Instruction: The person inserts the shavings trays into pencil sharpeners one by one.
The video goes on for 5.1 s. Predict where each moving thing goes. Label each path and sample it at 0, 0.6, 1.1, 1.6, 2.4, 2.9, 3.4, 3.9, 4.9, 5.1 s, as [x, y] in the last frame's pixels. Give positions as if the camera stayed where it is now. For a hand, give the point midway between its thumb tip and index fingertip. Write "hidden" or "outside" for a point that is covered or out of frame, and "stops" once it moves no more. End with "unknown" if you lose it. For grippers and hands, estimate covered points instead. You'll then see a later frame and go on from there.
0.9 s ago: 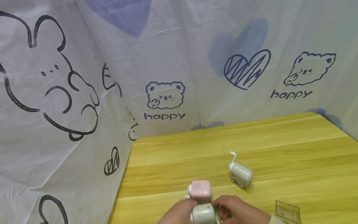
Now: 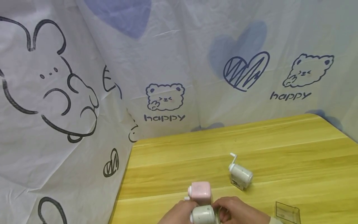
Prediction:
grey crank pencil sharpener: [202, 215] [203, 216] [203, 216] [203, 215] [205, 215] [205, 216] [206, 216] [187, 189] [176, 186] [176, 187]
clear plastic shavings tray: [217, 216] [217, 216] [217, 216] [218, 217] [217, 215] [211, 204] [205, 192] [199, 181] hidden hidden
right hand: [211, 213] [212, 213] [211, 213] [213, 213] [212, 214] [211, 216] [210, 216] [208, 206] stops

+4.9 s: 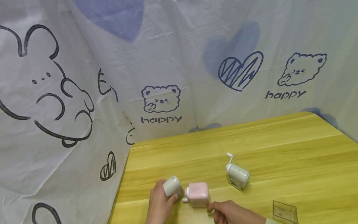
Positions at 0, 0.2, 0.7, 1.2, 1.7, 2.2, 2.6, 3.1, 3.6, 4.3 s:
grey crank pencil sharpener: [238, 176] [238, 176] [238, 176] [238, 176] [237, 174] [237, 174] [238, 181] [228, 208] stops
left hand: [172, 184] [172, 185] [173, 187] [171, 185] [172, 183] [177, 179] [185, 184] [189, 188] [202, 196] [211, 198]
right hand: [206, 206] [206, 208] [208, 214] [209, 205] [230, 171] [235, 172] [232, 178] [226, 204] [222, 204] unknown

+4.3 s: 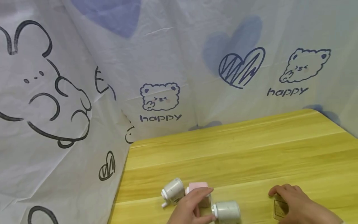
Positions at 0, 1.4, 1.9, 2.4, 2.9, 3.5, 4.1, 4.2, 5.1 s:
clear plastic shavings tray: hidden [252, 197] [250, 201] [246, 211] [244, 213] [243, 214] [243, 214] [243, 214] [240, 216]
left hand: [211, 199] [210, 202] [211, 201] [215, 204] [215, 208] stops

